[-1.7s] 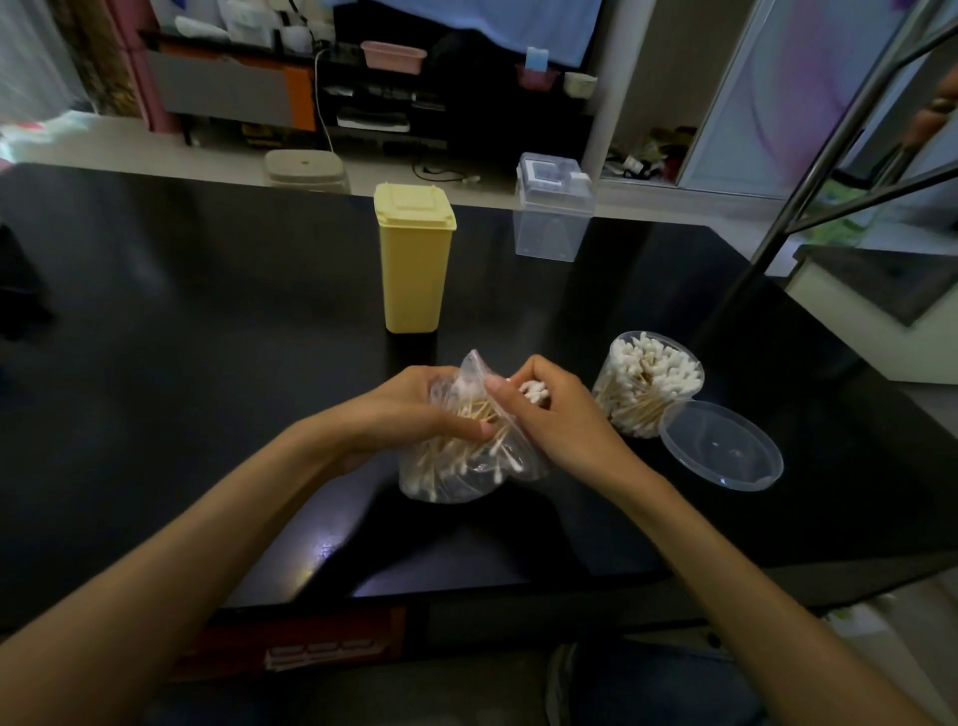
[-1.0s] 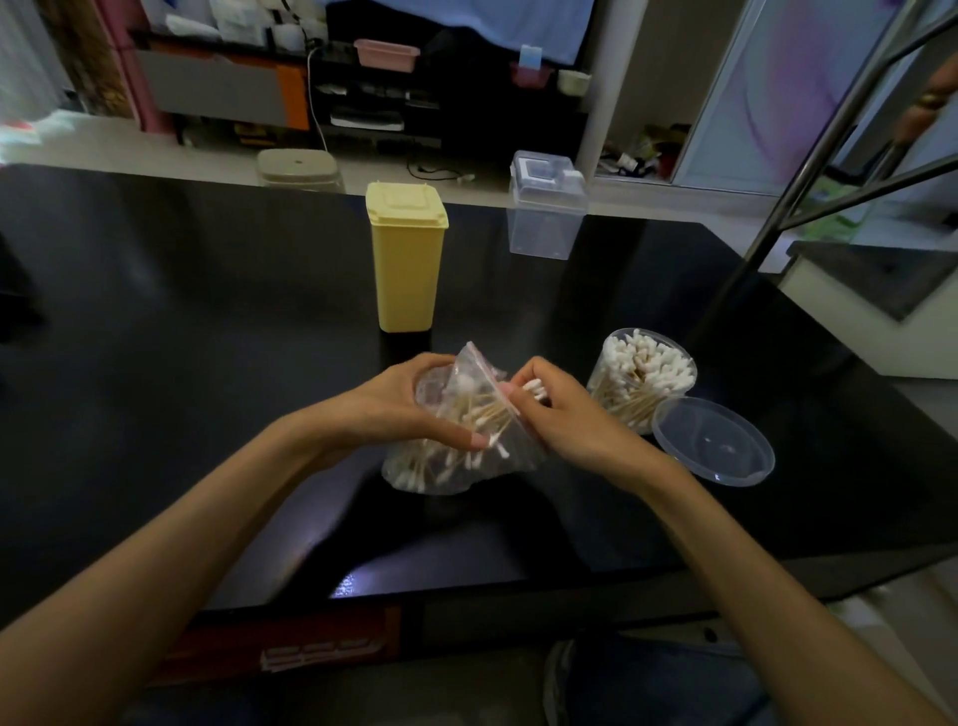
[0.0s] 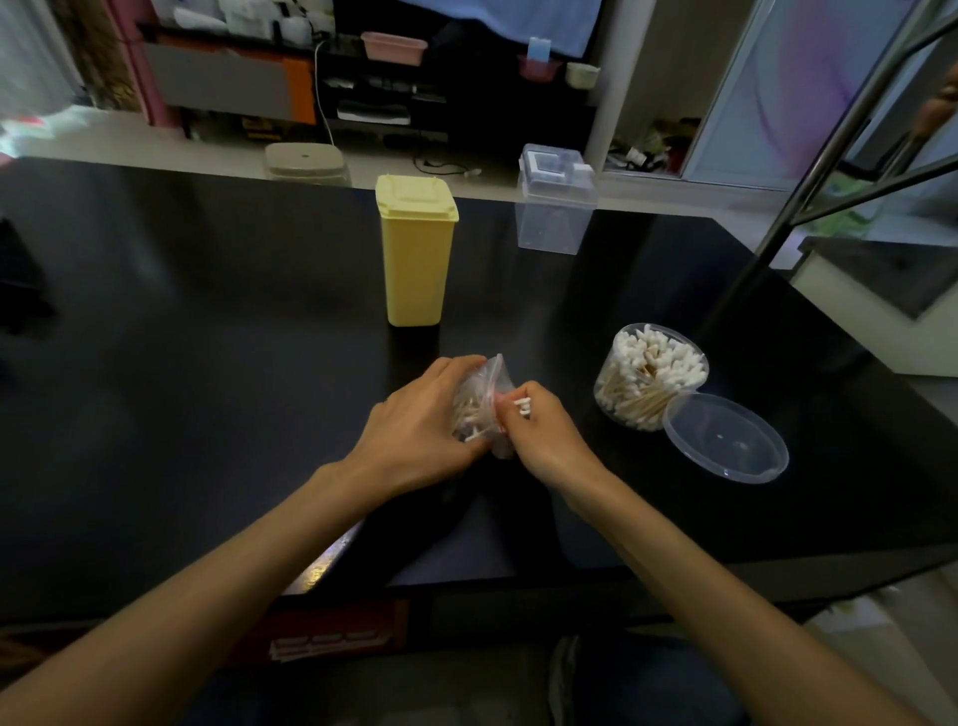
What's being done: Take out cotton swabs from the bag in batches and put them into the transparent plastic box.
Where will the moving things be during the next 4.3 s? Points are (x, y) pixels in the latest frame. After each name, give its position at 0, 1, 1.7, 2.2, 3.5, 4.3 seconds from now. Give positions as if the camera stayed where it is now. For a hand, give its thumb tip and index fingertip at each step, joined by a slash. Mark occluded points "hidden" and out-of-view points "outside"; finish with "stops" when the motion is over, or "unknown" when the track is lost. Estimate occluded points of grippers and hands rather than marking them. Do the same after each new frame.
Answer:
clear zip bag of cotton swabs: (476, 407) (457, 400) (479, 386) (469, 378) (460, 381) (460, 381)
bunch of cotton swabs: (516, 407) (524, 388) (537, 348) (548, 342) (579, 298) (777, 288)
left hand: (503, 430)/(489, 347) (474, 433)/(460, 340) (502, 415)/(493, 336) (495, 405)/(479, 332) (555, 378)/(485, 259) (680, 315)/(681, 327)
right hand: (492, 387)/(494, 405) (523, 364)/(524, 381) (542, 329)/(547, 353) (555, 327)/(550, 343) (596, 288)/(582, 299) (811, 272)/(797, 278)

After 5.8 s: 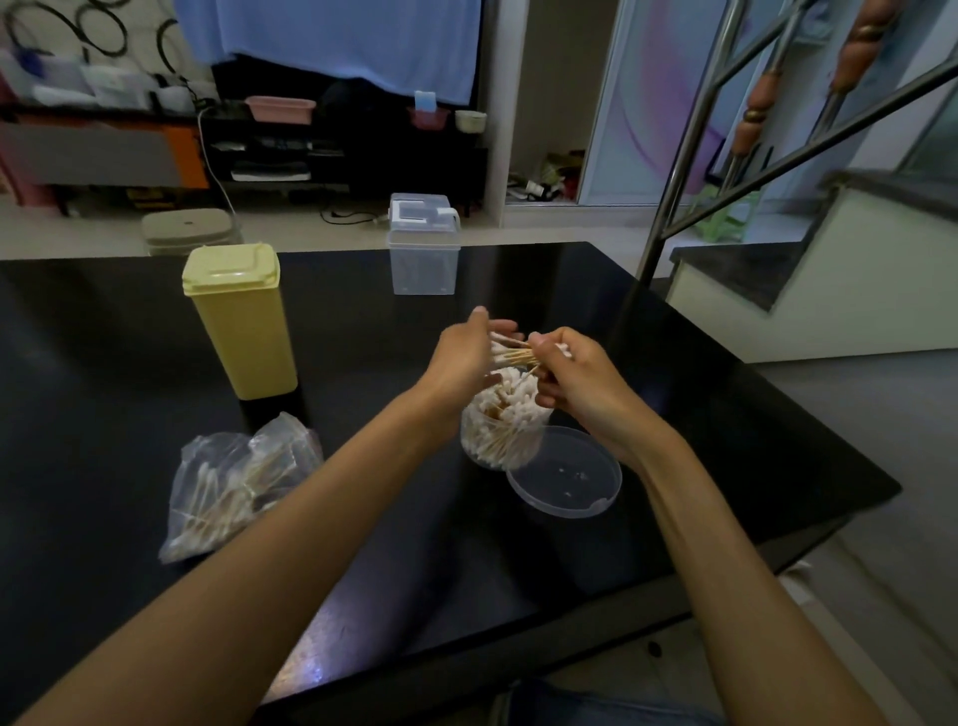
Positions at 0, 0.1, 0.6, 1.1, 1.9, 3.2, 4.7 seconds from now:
bunch of cotton swabs: (524, 353) (527, 348) (542, 346) (521, 348) (545, 357) (496, 389) hidden
left hand: (479, 311)/(517, 326) (486, 324)/(527, 331) (470, 411)/(464, 339) (537, 379)/(522, 309) (545, 371)/(526, 380) (499, 421)/(495, 370) (497, 399)/(499, 380)
right hand: (530, 330)/(520, 348) (538, 322)/(527, 338) (558, 317)/(557, 330) (519, 318)/(517, 328) (529, 328)/(552, 351) (482, 383)/(499, 387) (513, 398)/(504, 393)

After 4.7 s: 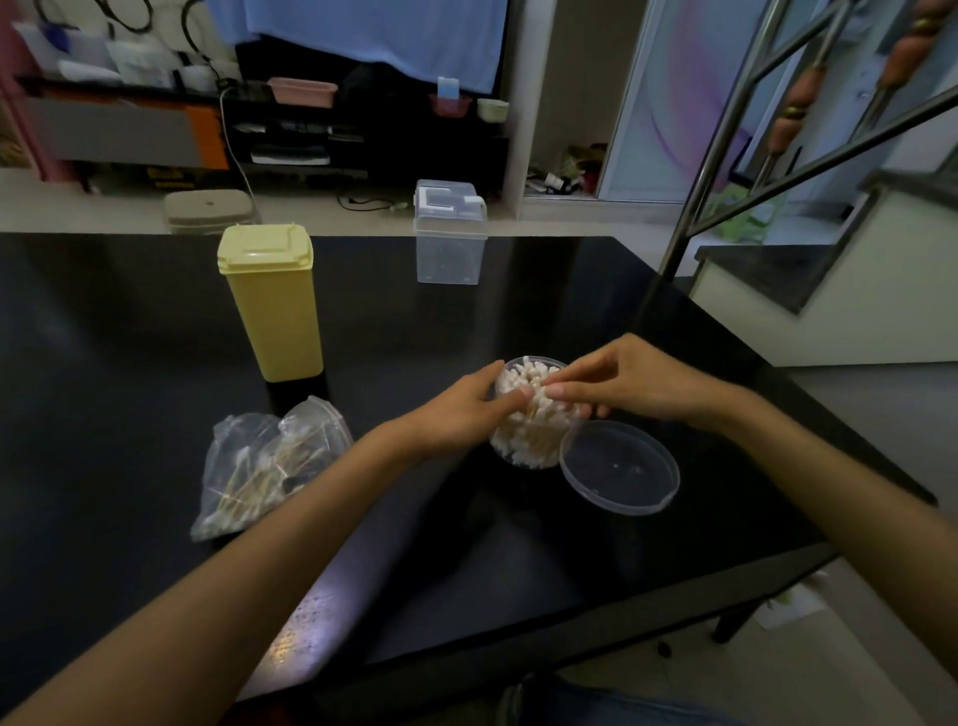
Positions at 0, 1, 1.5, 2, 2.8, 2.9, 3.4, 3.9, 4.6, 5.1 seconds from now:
clear zip bag of cotton swabs: (266, 467) (266, 467) (266, 467) (266, 467) (369, 499) (376, 486) (357, 445) (377, 485) (382, 467) (387, 466)
left hand: (530, 391)/(530, 373) (541, 401)/(522, 365) (551, 415)/(533, 367) (445, 377)/(454, 350) (374, 495)/(352, 422) (372, 464)/(351, 444) (308, 408)/(315, 421) (369, 507)/(362, 479) (370, 470)/(383, 450) (372, 466)/(393, 446)
right hand: (549, 392)/(538, 386) (546, 418)/(543, 408) (568, 414)/(583, 401) (545, 339)/(543, 335) (419, 459)/(417, 465) (437, 449)/(431, 453) (444, 443)/(414, 426) (406, 510)/(400, 465) (402, 481)/(402, 471) (399, 490)/(403, 475)

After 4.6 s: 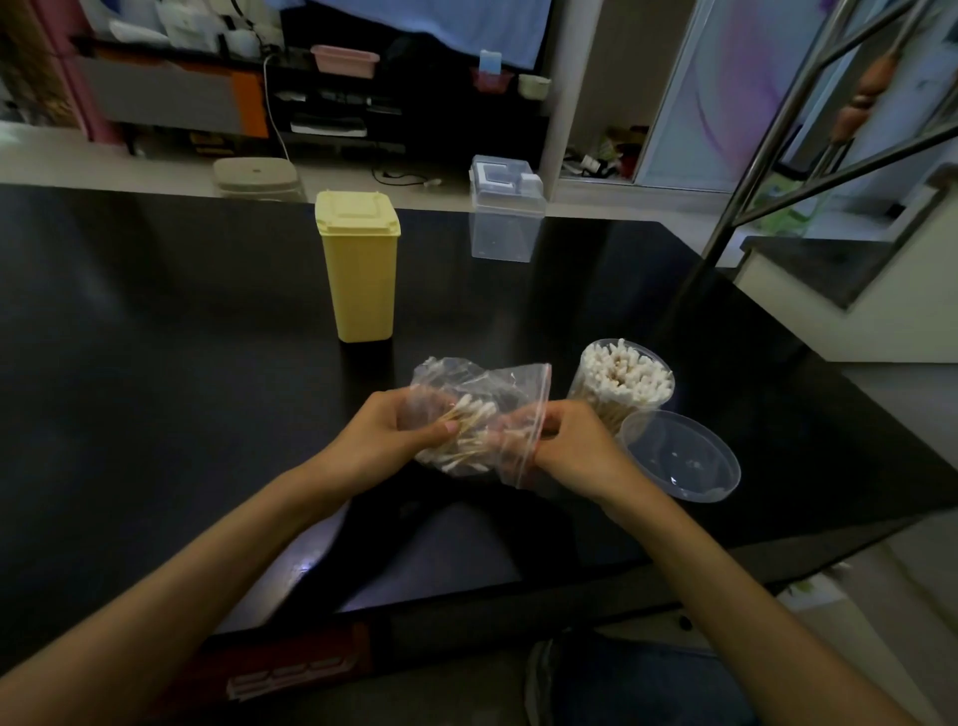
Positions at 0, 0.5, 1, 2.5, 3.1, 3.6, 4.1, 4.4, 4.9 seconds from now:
clear zip bag of cotton swabs: (476, 419) (481, 418) (484, 426) (454, 403) (465, 414) (461, 405) (441, 387) (429, 385) (422, 381)
bunch of cotton swabs: hidden hidden (507, 444) (509, 406) (505, 408) (511, 392) (499, 377) (488, 384) (483, 386)
left hand: (455, 424)/(466, 407) (460, 420)/(475, 404) (461, 421)/(478, 412) (446, 404)/(462, 397) (466, 434)/(479, 414) (461, 422)/(471, 407) (465, 394)/(476, 386) (458, 396)/(464, 382) (452, 397)/(459, 378)
right hand: (487, 435)/(485, 427) (484, 442)/(484, 430) (498, 464)/(502, 452) (489, 398)/(492, 405) (478, 416)/(469, 402) (498, 390)/(492, 400) (484, 363)/(484, 374) (477, 372)/(479, 388) (465, 372)/(465, 385)

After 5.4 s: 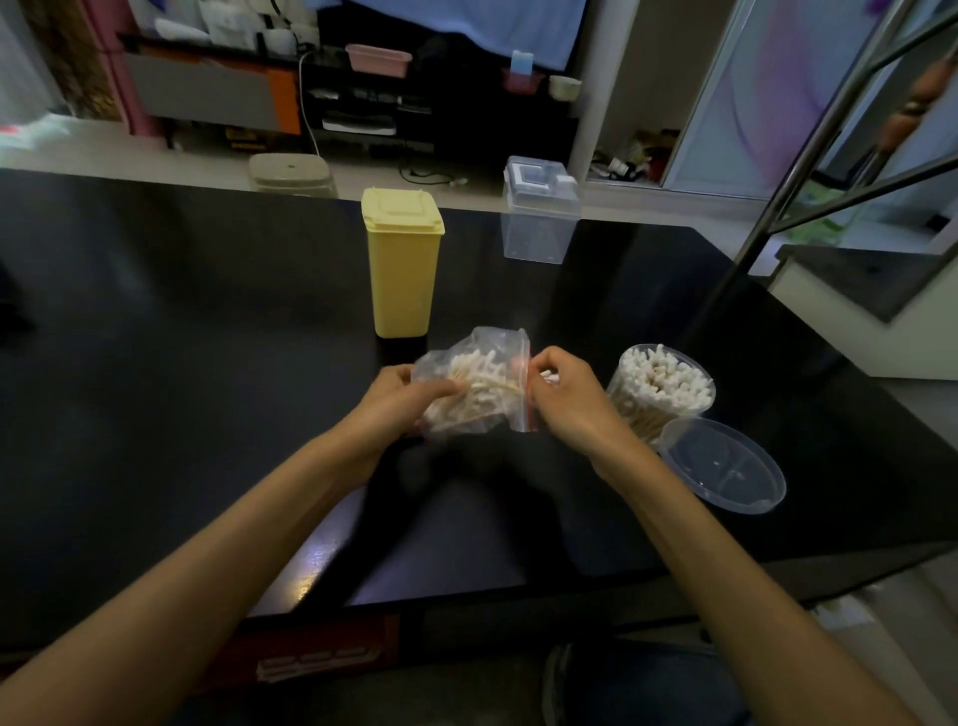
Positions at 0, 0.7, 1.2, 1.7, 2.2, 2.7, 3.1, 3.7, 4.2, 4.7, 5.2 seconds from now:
clear zip bag of cotton swabs: (473, 385) (462, 436) (464, 438) (456, 412) (470, 416) (576, 402) stops
bunch of cotton swabs: (527, 380) (506, 415) (516, 397) (553, 360) (702, 269) (725, 325) (733, 336) (728, 336) (733, 337) (740, 331) (760, 344)
left hand: (465, 386)/(442, 375) (466, 462)/(467, 393) (467, 443)/(460, 429) (461, 417)/(450, 388) (467, 426)/(463, 360) (651, 249)/(652, 307) (749, 265)/(709, 357) (698, 323)/(719, 349) (718, 303)/(716, 349) (715, 309)/(716, 359) (671, 364)/(667, 364)
right hand: (516, 361)/(516, 377) (501, 392)/(524, 413) (512, 371)/(532, 394) (556, 340)/(573, 361) (711, 250)/(703, 266) (727, 306)/(732, 330) (740, 304)/(744, 332) (732, 292)/(728, 322) (757, 286)/(726, 311) (741, 292)/(735, 323) (772, 313)/(761, 336)

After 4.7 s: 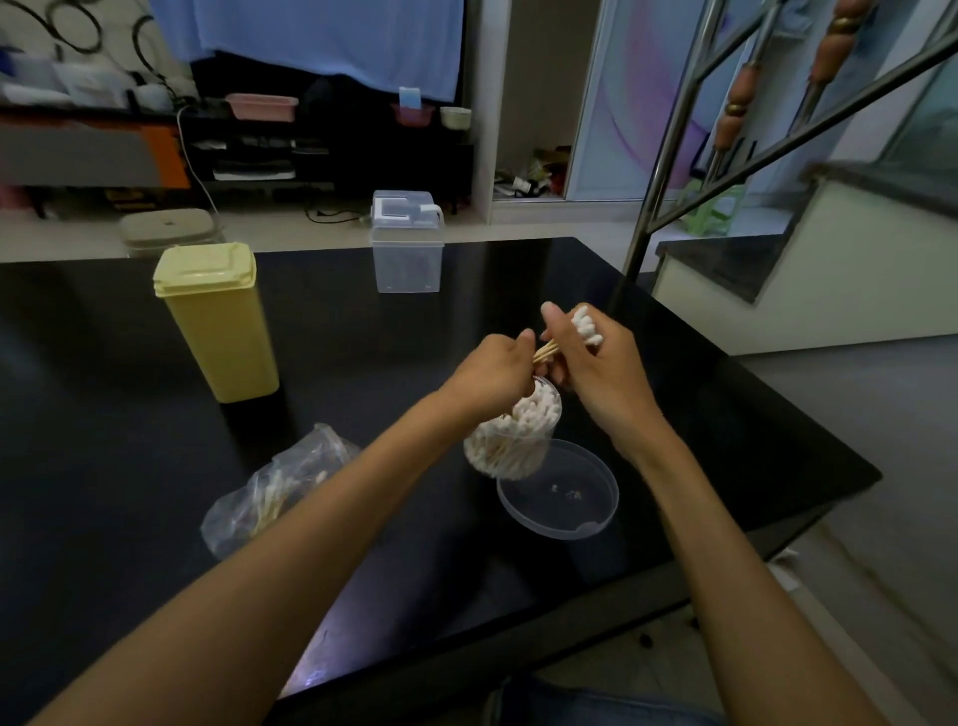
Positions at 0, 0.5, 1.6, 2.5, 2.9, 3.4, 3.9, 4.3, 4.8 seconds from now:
bunch of cotton swabs: (555, 346) (587, 353) (556, 371) (573, 361) (547, 343) (520, 373) (520, 377) (497, 381) hidden
left hand: (533, 326)/(543, 376) (505, 387)/(509, 386) (515, 423)/(512, 369) (496, 413)/(502, 377) (495, 415)/(512, 381) (476, 428)/(482, 381) (470, 429)/(476, 389) (473, 432)/(480, 382) (482, 419)/(482, 349)
right hand: (544, 308)/(546, 339) (594, 320)/(584, 346) (564, 344)/(556, 368) (581, 332)/(570, 359) (552, 313)/(546, 342) (525, 334)/(531, 369) (530, 334)/(534, 367) (484, 362)/(497, 385) (489, 402)/(484, 376)

